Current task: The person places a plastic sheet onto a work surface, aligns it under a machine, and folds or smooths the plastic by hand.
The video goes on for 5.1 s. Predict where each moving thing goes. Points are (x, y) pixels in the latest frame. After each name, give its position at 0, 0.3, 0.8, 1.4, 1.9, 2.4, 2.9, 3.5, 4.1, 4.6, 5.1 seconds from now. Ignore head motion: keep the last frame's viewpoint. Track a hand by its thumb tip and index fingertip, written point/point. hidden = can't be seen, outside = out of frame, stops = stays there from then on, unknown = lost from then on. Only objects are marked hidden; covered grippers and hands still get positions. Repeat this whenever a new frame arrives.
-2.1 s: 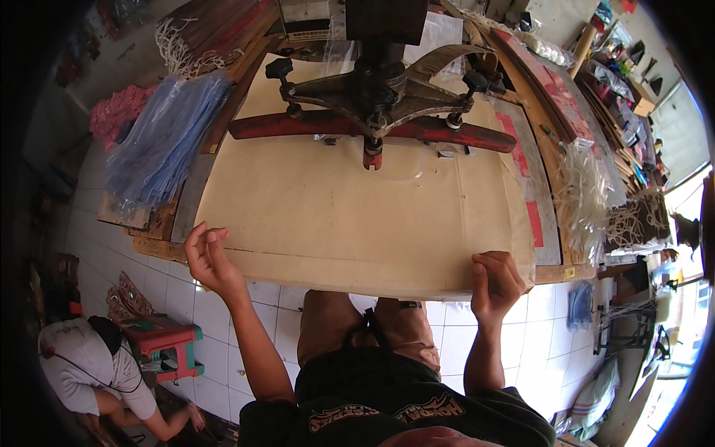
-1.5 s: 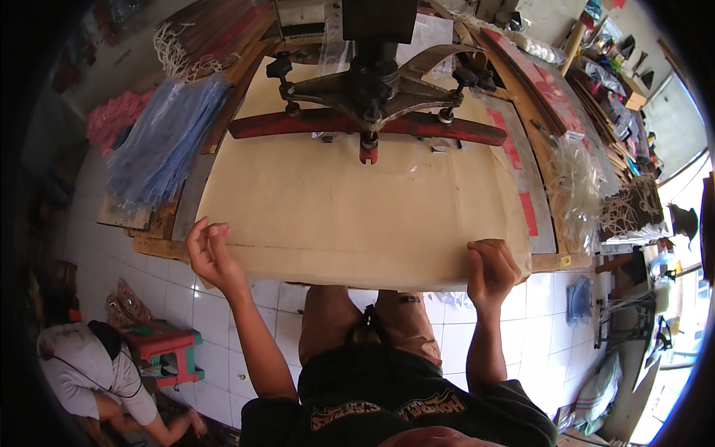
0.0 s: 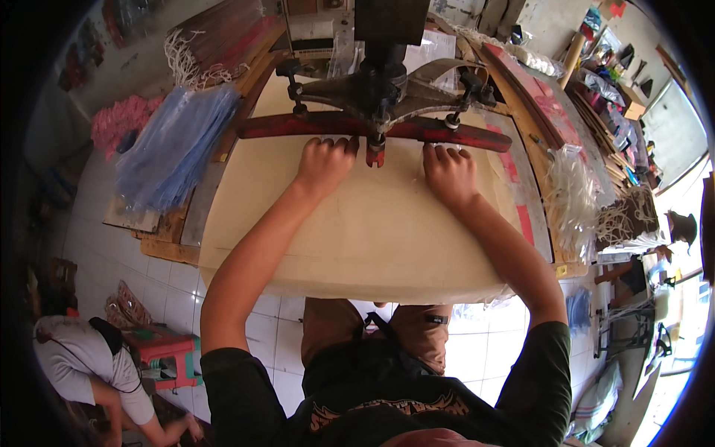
clear plastic bag with handles: (385, 139) (385, 141) (384, 140) (365, 138) (328, 154) (311, 163) (317, 157) (320, 155) (277, 221) (274, 187) (392, 271)
left hand: (345, 149)/(349, 142) (349, 148)/(346, 153) (351, 148)/(350, 146) (326, 150)/(328, 145) (268, 157)/(267, 157) (256, 179)/(254, 179) (263, 154)/(257, 159) (263, 162)/(256, 166) (235, 249)/(228, 253) (117, 53)/(107, 42) (216, 296)/(261, 140)
right hand: (432, 161)/(432, 152) (431, 163)/(429, 154) (430, 162)/(429, 161) (419, 166)/(406, 154) (395, 192)/(383, 179) (379, 191)/(371, 172) (372, 209)/(372, 192) (313, 214)/(315, 171) (378, 233)/(379, 204) (461, 116)/(511, 68) (518, 157)/(515, 142)

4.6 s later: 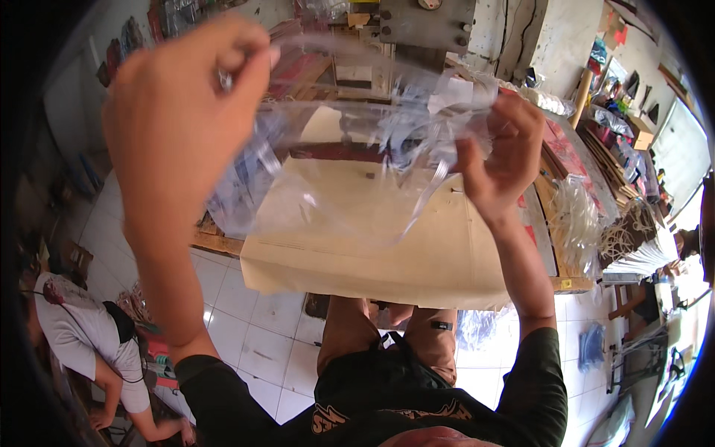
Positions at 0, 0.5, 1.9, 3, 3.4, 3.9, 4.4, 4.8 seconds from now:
clear plastic bag with handles: (346, 162) (411, 239) (419, 268) (416, 274) (415, 276) (415, 275) (419, 275) (421, 271)
left hand: (252, 57)/(244, 46) (280, 244)/(321, 149) (373, 235)/(368, 221) (347, 238)/(340, 232) (353, 233)/(344, 212) (374, 227)/(365, 213) (365, 224)/(359, 225) (354, 227)/(351, 230)
right hand: (458, 135)/(487, 100) (504, 166)/(503, 156) (504, 240)/(500, 240) (495, 245)/(498, 234) (499, 242)/(498, 240) (519, 245)/(518, 242) stops

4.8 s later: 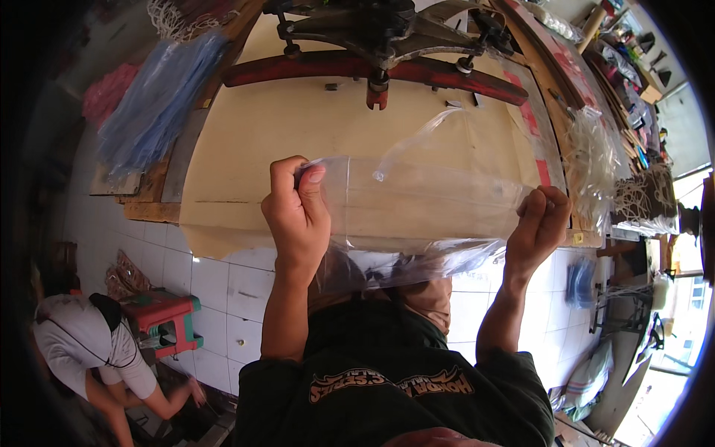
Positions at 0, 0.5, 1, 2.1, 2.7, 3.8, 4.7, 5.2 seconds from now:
clear plastic bag with handles: (411, 223) (413, 226) (409, 227) (415, 229) (415, 264) (404, 226) (403, 217) (403, 214)
left hand: (310, 164)/(307, 167) (335, 162)/(336, 159) (318, 160)/(331, 167) (285, 166)/(284, 166) (420, 186)/(393, 190) (341, 104)/(331, 115) (391, 218)/(400, 159) (391, 225)/(403, 170)
right hand: (537, 193)/(536, 190) (540, 194)/(537, 189) (535, 197)/(532, 192) (523, 183)/(503, 184) (436, 250)/(442, 215) (444, 188)/(440, 138) (432, 218)/(413, 162) (434, 224)/(412, 168)

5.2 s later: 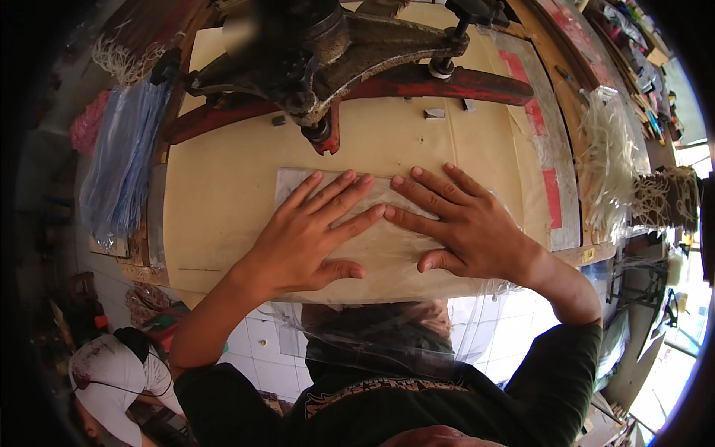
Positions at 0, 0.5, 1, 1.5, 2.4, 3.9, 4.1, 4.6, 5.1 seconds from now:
clear plastic bag with handles: (380, 266) (386, 266) (387, 267) (390, 266) (393, 266) (379, 269) (384, 268) (393, 269) (396, 272)
left hand: (368, 279)/(379, 208) (367, 275)/(380, 214) (366, 270)/(380, 214) (364, 270)/(378, 213) (354, 267)/(372, 213) (363, 262)/(378, 213) (363, 265)/(377, 215) (360, 266)/(370, 213) (356, 241)/(372, 198)

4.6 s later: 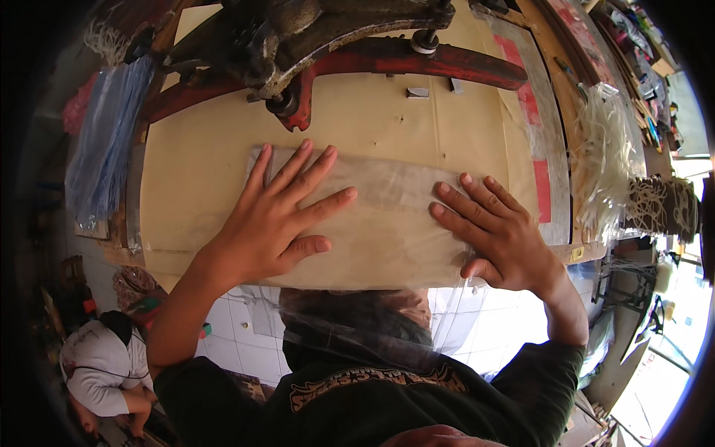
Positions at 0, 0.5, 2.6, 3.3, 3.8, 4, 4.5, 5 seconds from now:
clear plastic bag with handles: (366, 255) (370, 258) (372, 254) (382, 251) (387, 259) (381, 254) (376, 247) (362, 247)
left hand: (332, 250)/(346, 194) (329, 223)/(347, 178) (291, 232)/(307, 170) (326, 209)/(327, 160) (325, 214)/(333, 165) (338, 241)/(349, 183) (341, 255)/(350, 200) (343, 253)/(359, 201)
right hand: (456, 282)/(438, 206) (445, 196)/(434, 163) (538, 183)/(529, 166) (486, 161)/(489, 147) (462, 222)/(462, 163) (456, 244)/(456, 180) (451, 252)/(449, 197) (418, 257)/(408, 198)

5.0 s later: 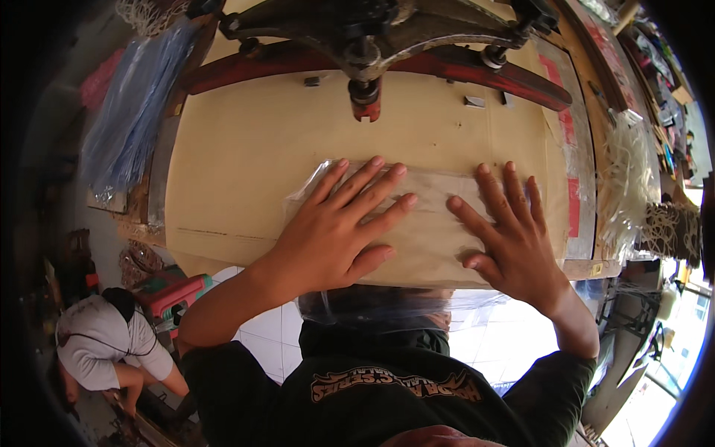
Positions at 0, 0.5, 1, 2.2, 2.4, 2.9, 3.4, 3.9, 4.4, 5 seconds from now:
clear plastic bag with handles: (408, 246) (411, 248) (436, 247) (445, 246) (449, 248) (446, 281) (440, 288) (446, 286) (448, 271) (445, 261)
left hand: (388, 250)/(410, 200) (371, 252)/(395, 199) (363, 252)/(387, 205) (361, 245)/(387, 199) (361, 247)/(387, 198) (532, 222)/(511, 232) (508, 226)/(512, 234) (504, 235)/(511, 224) (508, 198)/(502, 198) (454, 215)/(407, 204)

